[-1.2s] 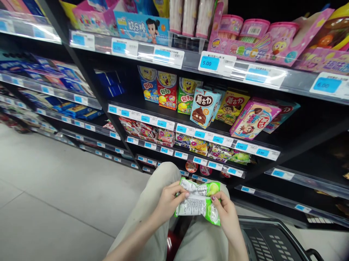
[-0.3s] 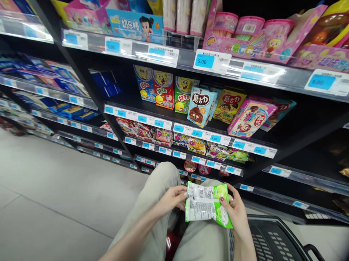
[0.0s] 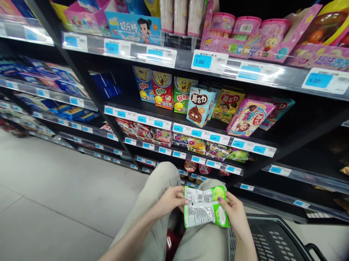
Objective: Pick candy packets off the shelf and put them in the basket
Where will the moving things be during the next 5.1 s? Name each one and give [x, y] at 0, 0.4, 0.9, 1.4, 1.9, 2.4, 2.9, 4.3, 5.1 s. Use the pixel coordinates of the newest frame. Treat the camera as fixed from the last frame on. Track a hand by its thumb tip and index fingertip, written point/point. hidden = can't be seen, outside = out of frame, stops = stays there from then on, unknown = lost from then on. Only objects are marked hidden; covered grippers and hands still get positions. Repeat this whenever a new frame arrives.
green candy packet: [206, 207] [203, 212] [201, 221] [202, 223] [201, 222] [199, 208] [201, 208] [236, 240] hidden
left hand: [191, 203]/[189, 198] [186, 216]/[189, 197] [198, 236]/[201, 220] [196, 245]/[202, 218] [196, 246]/[207, 212] [198, 233]/[201, 202] [198, 232]/[201, 199] [170, 172]/[164, 164] [165, 172]/[162, 164]
right hand: [218, 198]/[217, 198] [216, 196]/[213, 197] [204, 207]/[203, 203] [207, 204]/[208, 206] [207, 196]/[207, 198] [214, 192]/[210, 190] [213, 191]/[212, 197] unknown

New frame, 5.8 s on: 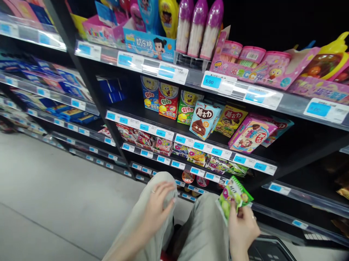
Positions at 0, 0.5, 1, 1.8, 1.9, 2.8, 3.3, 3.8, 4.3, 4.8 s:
green candy packet: [233, 199] [184, 200] [190, 200] [189, 200] [190, 197] [189, 203] [190, 205] [187, 205] [186, 204] [180, 204]
left hand: [174, 198]/[177, 187] [182, 214]/[187, 199] [185, 216]/[181, 192] [182, 203]/[172, 185] [183, 207]/[176, 186] [180, 205]/[182, 200] [178, 202]/[181, 201] [174, 198]/[176, 202] [178, 203]/[178, 199] [172, 198]/[172, 202]
right hand: [234, 199]/[237, 214] [190, 212]/[187, 200] [198, 192]/[200, 188] [201, 198]/[205, 185] [201, 197]/[203, 186] [201, 205]/[200, 201] [203, 202]/[201, 205] [200, 203]/[199, 205] [197, 203]/[196, 205] [194, 197]/[197, 205]

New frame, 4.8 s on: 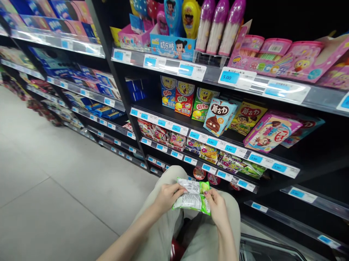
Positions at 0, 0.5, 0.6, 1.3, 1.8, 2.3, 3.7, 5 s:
green candy packet: [192, 196] [191, 198] [191, 199] [192, 199] [191, 200] [194, 205] [197, 209] [198, 219]
left hand: [185, 190]/[185, 194] [182, 187]/[180, 193] [183, 188]/[181, 193] [183, 189]/[179, 195] [182, 191]/[179, 194] [181, 189]/[183, 185] [188, 197]/[182, 198] [183, 231]/[186, 219]
right hand: [206, 192]/[208, 200] [199, 199]/[198, 195] [199, 198]/[197, 197] [206, 194]/[209, 203] [205, 194]/[208, 202] [210, 199]/[211, 208] [212, 205]/[217, 214] [209, 199]/[209, 202]

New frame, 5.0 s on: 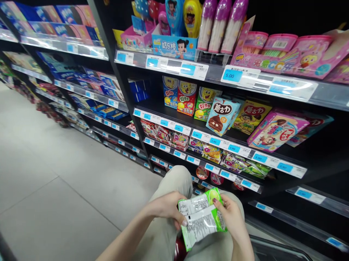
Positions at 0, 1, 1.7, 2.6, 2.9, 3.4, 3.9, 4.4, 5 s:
green candy packet: [202, 218] [202, 222] [212, 205] [238, 258] outside outside outside outside hidden
left hand: [187, 229]/[190, 218] [208, 230]/[210, 217] [205, 227]/[205, 202] outside/[220, 242] outside/[239, 255] [254, 249]/[249, 246] [199, 189]/[195, 178] [197, 188]/[195, 177] [190, 188]/[191, 178]
right hand: [213, 199]/[212, 201] [220, 196]/[217, 190] [213, 191]/[216, 189] [244, 234]/[243, 235] outside outside unknown

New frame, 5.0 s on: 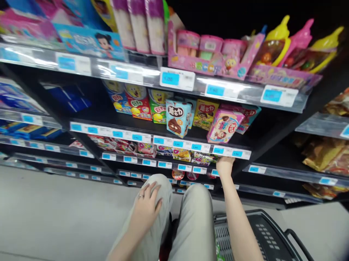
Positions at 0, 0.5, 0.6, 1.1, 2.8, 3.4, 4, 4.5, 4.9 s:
green candy packet: [219, 159] [226, 160] [227, 160] [197, 181] [180, 184] [182, 186] [182, 189] [184, 195] [184, 194]
left hand: [160, 198]/[160, 186] [157, 197]/[159, 185] [156, 197]/[159, 185] [187, 193]/[186, 178] [176, 190]/[175, 180] [177, 189]/[178, 187] [176, 188]/[177, 186] [180, 196]/[182, 191] [179, 190]/[180, 192]

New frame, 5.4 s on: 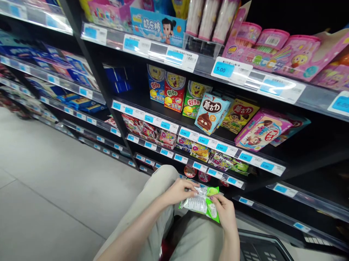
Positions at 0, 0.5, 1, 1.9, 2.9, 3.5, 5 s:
green candy packet: [200, 199] [204, 201] [208, 205] [208, 201] [207, 201] [204, 194] [205, 193]
left hand: [197, 195]/[199, 195] [196, 200]/[199, 192] [198, 197]/[202, 198] [196, 190]/[198, 192] [194, 185]/[194, 189] [196, 187]/[197, 179] [193, 182]/[197, 180]
right hand: [211, 197]/[208, 198] [214, 195]/[212, 198] [219, 198]/[217, 203] [222, 196]/[218, 200] [222, 199]/[220, 204] [220, 194]/[218, 199] [216, 196]/[214, 198]

